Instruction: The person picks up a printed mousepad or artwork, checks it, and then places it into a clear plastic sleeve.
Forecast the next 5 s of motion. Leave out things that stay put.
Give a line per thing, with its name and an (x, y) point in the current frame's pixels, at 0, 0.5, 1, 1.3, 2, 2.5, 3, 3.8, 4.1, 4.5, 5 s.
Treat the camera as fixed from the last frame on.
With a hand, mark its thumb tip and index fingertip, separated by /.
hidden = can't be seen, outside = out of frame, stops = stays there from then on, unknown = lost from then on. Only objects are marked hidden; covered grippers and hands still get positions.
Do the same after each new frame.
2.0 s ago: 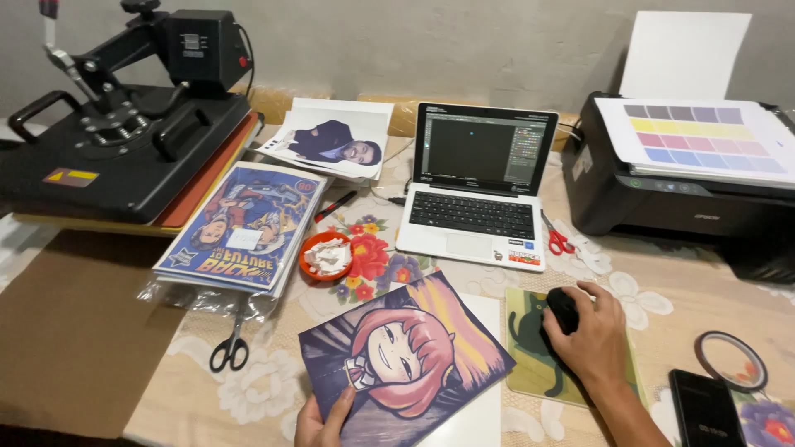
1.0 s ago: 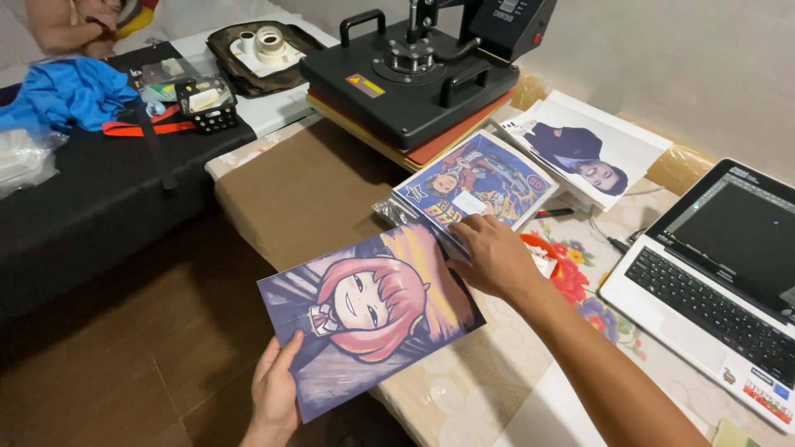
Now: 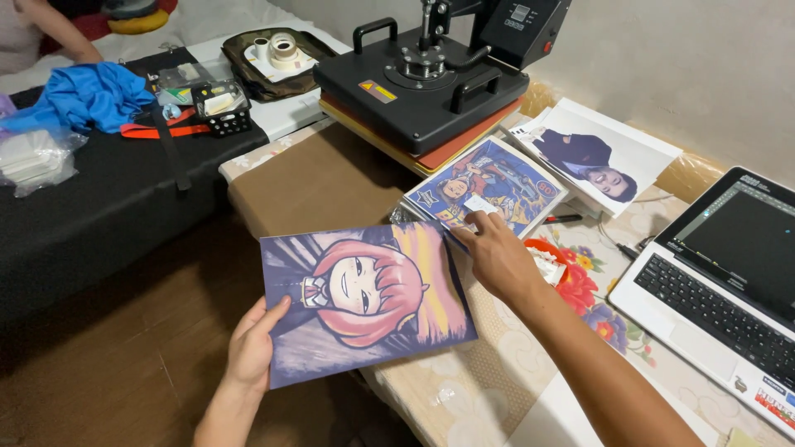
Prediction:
pink-haired anime girl print: (366, 298) (380, 279) (384, 275) (379, 268) (412, 280) (428, 266) (425, 262) (437, 259) (436, 255) (432, 269) (445, 257)
clear plastic sleeve with stack of prints: (484, 195) (487, 197) (488, 199) (489, 198) (495, 197) (504, 199) (500, 199) (499, 203) (507, 203) stops
left hand: (288, 299)/(297, 283) (307, 288)/(307, 276) (311, 286)/(312, 270) (311, 285)/(311, 270) (370, 310)/(367, 308) (385, 286)/(380, 280) (381, 291)/(375, 286) (396, 273)/(391, 269) (399, 272)/(392, 264) (391, 298)/(388, 282) (411, 279)/(402, 268)
right hand: (481, 246)/(454, 227) (460, 263)/(479, 260) (478, 327)/(486, 258) (471, 279)/(494, 273) (489, 263)/(490, 270) (484, 257)/(479, 256) (485, 258)/(477, 255) (481, 265)/(477, 253) (477, 265)/(476, 256) (503, 260)/(497, 255) (480, 263)/(480, 262)

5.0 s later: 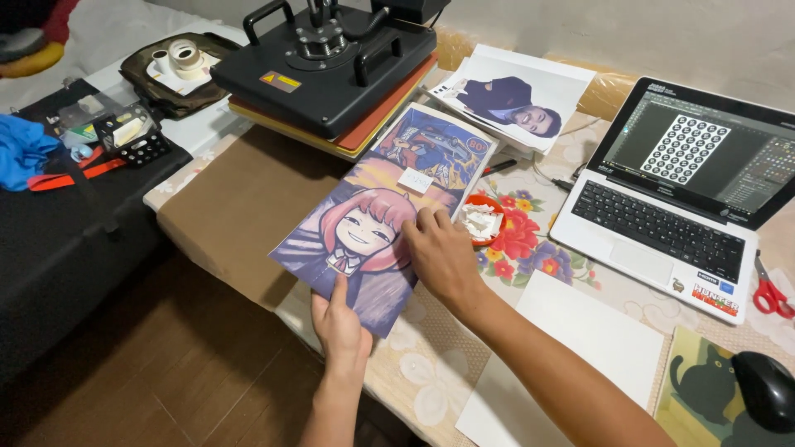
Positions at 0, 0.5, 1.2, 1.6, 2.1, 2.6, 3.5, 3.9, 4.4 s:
pink-haired anime girl print: (363, 238) (384, 210) (420, 170) (423, 175) (418, 174) (409, 172) stops
blank white sheet: (562, 370) (562, 370) (562, 370) (562, 370) (562, 370) (562, 370) (562, 370) (579, 396) (552, 377)
clear plastic sleeve with stack of prints: (420, 169) (423, 170) (421, 170) (422, 179) (417, 178) (408, 176) (402, 182) stops
left hand: (342, 267)/(334, 257) (339, 244)/(344, 237) (373, 212)/(377, 222) (385, 210)/(380, 225) (383, 212)/(380, 226) (362, 211)/(361, 221) outside/(506, 382) outside/(535, 437) (437, 369)/(471, 354)
right hand: (412, 233)/(413, 232) (408, 229)/(405, 223) (400, 231)/(392, 224) (432, 201)/(455, 184) (461, 172)/(485, 167) (447, 194)/(472, 162) (650, 382)/(662, 339) (599, 329)/(611, 300) (581, 326)/(600, 290)

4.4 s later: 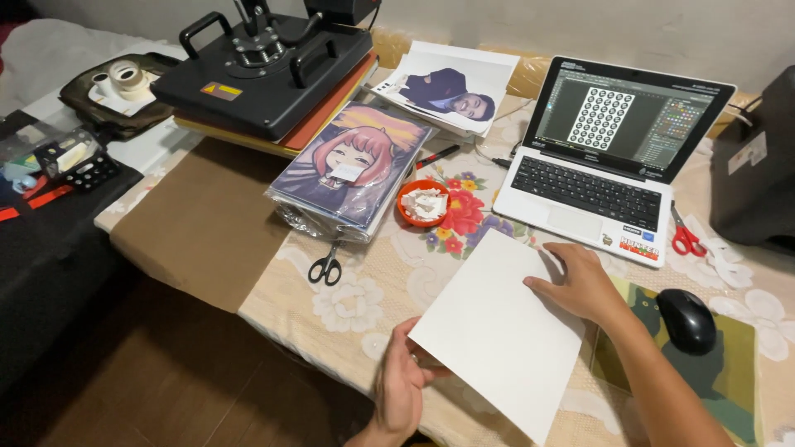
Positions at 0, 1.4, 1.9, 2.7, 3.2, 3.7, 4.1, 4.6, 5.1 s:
blank white sheet: (503, 329) (288, 329) (276, 309) (275, 306) (261, 285) stops
left hand: (394, 333)/(427, 318) (222, 369)/(213, 341) (211, 342)/(203, 314) (202, 334)/(195, 306) (201, 320)/(191, 298) (205, 319)/(200, 303) (205, 315)/(200, 305) (206, 315)/(191, 305) (224, 316)/(193, 310)
right hand: (527, 281)/(542, 248) (351, 222)/(347, 207) (346, 211)/(342, 202) (351, 208)/(343, 201) (359, 212)/(344, 206) (379, 234)/(362, 214) (370, 240)/(362, 219) stops

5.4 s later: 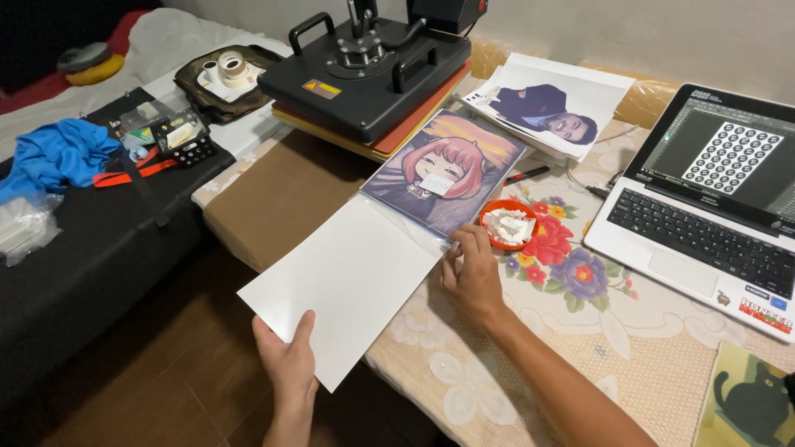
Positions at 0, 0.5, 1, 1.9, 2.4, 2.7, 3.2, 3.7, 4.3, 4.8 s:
blank white sheet: (343, 286) (342, 284) (341, 282) (362, 272) (384, 249) (387, 243) (380, 231) hidden hidden hidden
left hand: (308, 313)/(282, 300) (307, 312)/(266, 302) (307, 312)/(281, 298) (331, 298)/(307, 286) (379, 248)/(325, 260) (363, 271)/(354, 250) (379, 249)/(379, 243) (400, 232)/(395, 236) (408, 240)/(404, 235) (402, 246)/(397, 244)
right hand: (451, 257)/(449, 239) (450, 249)/(451, 233) (448, 254)/(451, 234) (448, 268)/(445, 237) (428, 253)/(439, 227) (435, 240)/(438, 228) (412, 238)/(413, 230) (407, 232)/(413, 231) (400, 240)/(406, 237) (429, 254)/(428, 248)

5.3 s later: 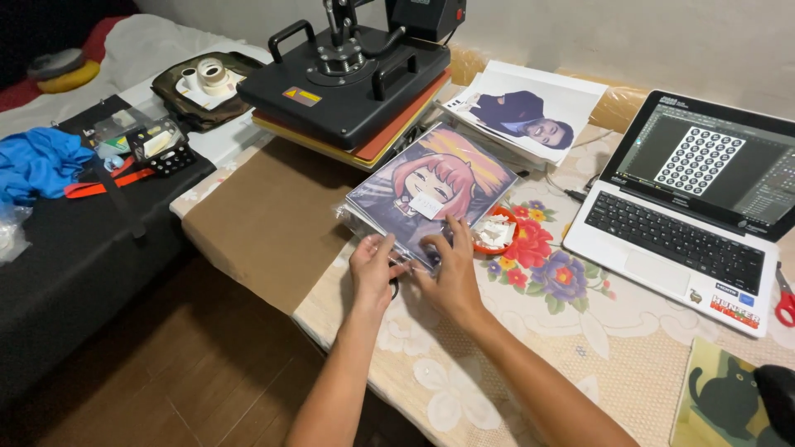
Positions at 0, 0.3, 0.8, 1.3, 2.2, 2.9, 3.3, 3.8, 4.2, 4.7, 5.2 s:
black computer mouse: (778, 397) (778, 397) (778, 397) (778, 397) (792, 394) outside (793, 394) (785, 390) (779, 389) (778, 390) (776, 395)
left hand: (390, 235)/(384, 238) (385, 237)/(380, 243) (386, 235)/(371, 239) (385, 271)/(352, 265) (612, 316)/(614, 303) (610, 329)/(609, 317) (609, 333)/(607, 319) (608, 335)/(606, 324) stops
right hand: (413, 267)/(423, 245) (418, 263)/(422, 242) (410, 268)/(431, 226) (471, 322)/(484, 271) (750, 386)/(789, 369) (755, 396)/(792, 373) (754, 394)/(788, 373) (749, 393)/(781, 373) (752, 392)/(769, 371) (751, 393)/(767, 371) (750, 400)/(777, 371)

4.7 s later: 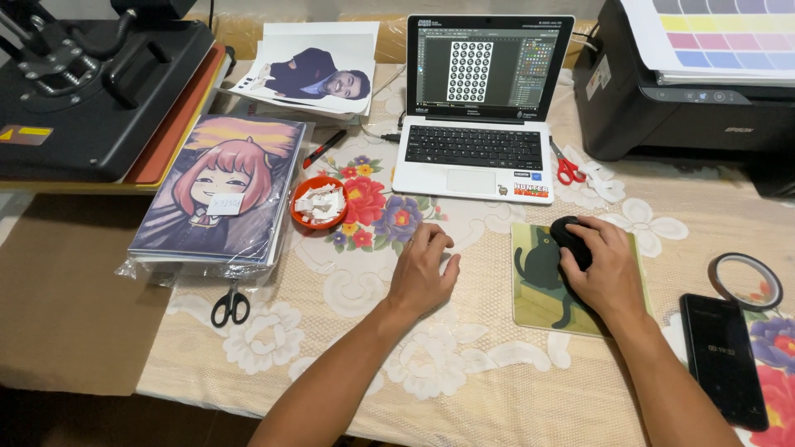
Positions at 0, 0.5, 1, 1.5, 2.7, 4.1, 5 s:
right hand: (565, 250)/(568, 228) (568, 255)/(575, 225) (569, 255)/(570, 231) (569, 254)/(570, 231) (573, 252)/(583, 225) stops

